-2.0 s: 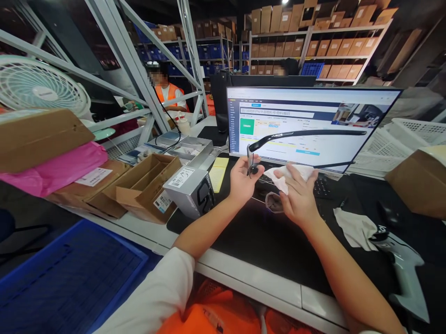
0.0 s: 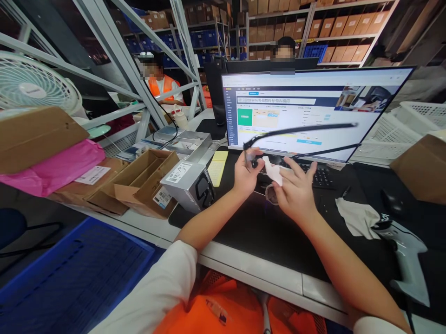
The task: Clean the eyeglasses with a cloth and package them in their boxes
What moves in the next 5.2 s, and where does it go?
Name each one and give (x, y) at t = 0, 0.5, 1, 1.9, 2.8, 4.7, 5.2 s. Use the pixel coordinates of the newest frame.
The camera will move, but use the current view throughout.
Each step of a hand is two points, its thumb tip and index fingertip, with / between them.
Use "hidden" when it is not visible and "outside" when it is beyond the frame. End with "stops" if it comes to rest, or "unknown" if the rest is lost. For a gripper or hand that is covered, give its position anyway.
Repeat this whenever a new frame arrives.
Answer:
black-armed eyeglasses with clear lenses: (254, 165) (256, 171) (265, 156) (272, 174) (264, 168) (256, 156) (275, 190)
white cleaning cloth: (273, 172) (290, 168) (312, 164) (279, 172) (292, 172) hidden (287, 181)
left hand: (263, 159)/(258, 152) (256, 159)/(259, 144) (263, 155)/(253, 148) (267, 172)/(276, 158) (265, 165)/(266, 154) (255, 147)/(262, 146) (279, 185)/(294, 204)

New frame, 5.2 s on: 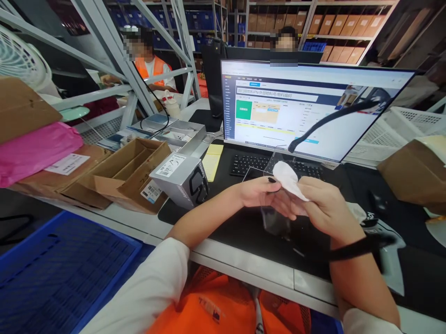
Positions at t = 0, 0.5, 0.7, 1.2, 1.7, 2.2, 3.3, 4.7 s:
black-armed eyeglasses with clear lenses: (276, 188) (273, 189) (281, 187) (278, 189) (276, 189) (276, 183) (274, 177) (274, 172)
white cleaning cloth: (289, 180) (289, 171) (311, 163) (285, 175) (332, 164) (288, 176) (280, 174) (394, 152)
left hand: (282, 184)/(294, 204) (280, 181)/(283, 200) (285, 182)/(288, 200) (283, 184)/(289, 202) (278, 187)/(297, 204) (279, 183)/(291, 187) (277, 176)/(281, 171) (278, 170)/(277, 158)
right hand: (299, 196)/(296, 209) (299, 183)/(283, 179) (315, 170)/(305, 168) (298, 185)/(284, 185) (332, 166)/(329, 180) (302, 191)/(292, 194) (289, 189)/(278, 188) (412, 162)/(398, 182)

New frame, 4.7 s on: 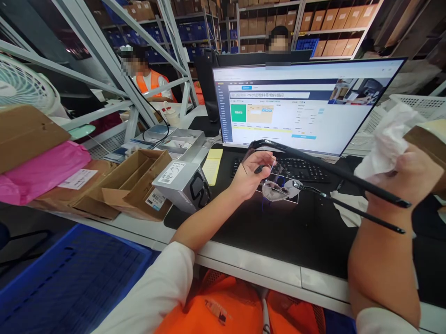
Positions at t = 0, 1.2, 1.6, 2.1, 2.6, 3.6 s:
black-armed eyeglasses with clear lenses: (268, 171) (251, 153) (293, 189) (259, 163) (275, 172) (269, 179)
white cleaning cloth: (385, 141) (444, 171) (334, 179) (311, 182) (297, 179) (308, 178)
left hand: (271, 169)/(271, 157) (262, 153)/(257, 145) (288, 181)/(294, 176) (265, 152)/(276, 155) (281, 170)/(289, 170) (276, 175)/(290, 172)
right hand: (402, 150)/(394, 171) (445, 154)/(438, 157) (340, 166)/(330, 172) (314, 171)/(305, 169) (303, 175)/(299, 175) (312, 190)/(297, 193)

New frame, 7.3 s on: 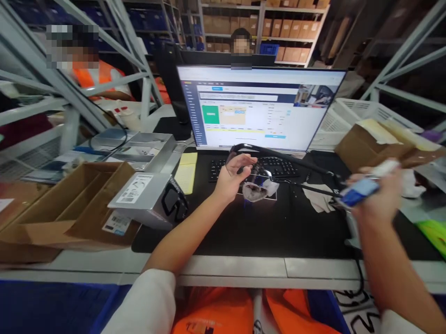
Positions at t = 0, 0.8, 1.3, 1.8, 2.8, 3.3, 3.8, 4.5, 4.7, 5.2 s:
black-armed eyeglasses with clear lenses: (249, 171) (255, 175) (273, 190) (273, 189) (250, 165) (237, 160) (239, 158) (254, 171) (249, 171) (243, 162)
white cleaning cloth: (411, 184) (411, 184) (411, 184) (411, 184) (411, 184) (411, 184) (365, 175) (274, 157) (277, 160) (360, 141)
small spray bottle with blue label: (366, 186) (350, 236) (303, 208) (348, 202) outside hidden hidden hidden hidden hidden
left hand: (251, 168)/(250, 157) (257, 172)/(260, 165) (275, 187)/(277, 185) (271, 188)/(275, 180) (261, 165)/(252, 160) (251, 160)/(245, 156) (250, 158)/(245, 155) (259, 169)/(263, 166) (257, 169)/(261, 165) (235, 155)/(239, 156)
right hand: (382, 168)/(382, 154) (350, 222)/(343, 185) (298, 213)/(277, 194) (333, 209)/(331, 177) outside (438, 176)/(439, 179) unknown

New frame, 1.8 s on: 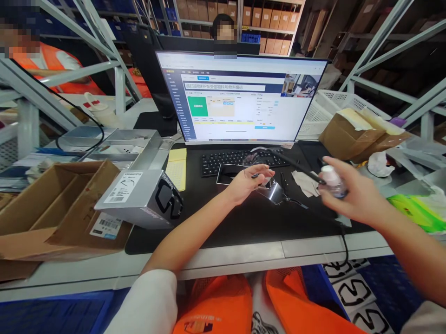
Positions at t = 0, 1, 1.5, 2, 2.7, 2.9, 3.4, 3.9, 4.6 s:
black-armed eyeglasses with clear lenses: (266, 176) (243, 155) (230, 151) (232, 150) (247, 161) (243, 161) (235, 153) (238, 165) (240, 157)
white cleaning cloth: (378, 164) (378, 164) (378, 164) (344, 159) (266, 146) (269, 149) (342, 125) (274, 165) (250, 170)
small spray bottle with blue label: (333, 182) (435, 167) hidden hidden hidden hidden hidden hidden hidden
left hand: (266, 176)/(268, 168) (254, 154)/(245, 151) (244, 150)/(237, 147) (243, 148)/(237, 146) (253, 158)/(256, 156) (251, 158)/(254, 154) (227, 146)/(231, 147) (245, 158)/(241, 154) (248, 157)/(240, 151)
right hand: (320, 190)/(318, 161) (411, 165)/(422, 167) (400, 157)/(401, 159) unknown

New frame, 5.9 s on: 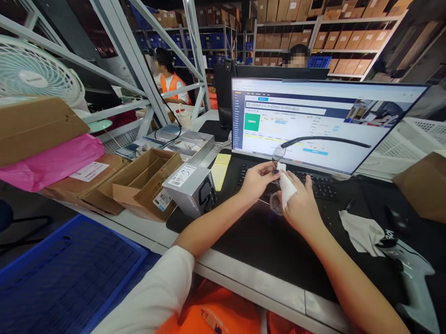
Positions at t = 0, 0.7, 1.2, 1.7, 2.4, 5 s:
black-armed eyeglasses with clear lenses: (277, 172) (273, 166) (244, 151) (286, 191) (284, 184) (280, 190)
white cleaning cloth: (286, 188) (283, 186) (300, 180) (328, 188) (337, 176) (305, 188)
left hand: (284, 172)/(278, 164) (279, 167)/(273, 160) (259, 151)/(255, 139) (300, 192)/(303, 185) (291, 184)/(297, 179) (292, 185)/(282, 168)
right hand: (281, 192)/(278, 171) (290, 192)/(278, 175) (306, 182)/(300, 176) (321, 192)/(305, 181) (340, 176)/(325, 160) (296, 197)/(292, 185)

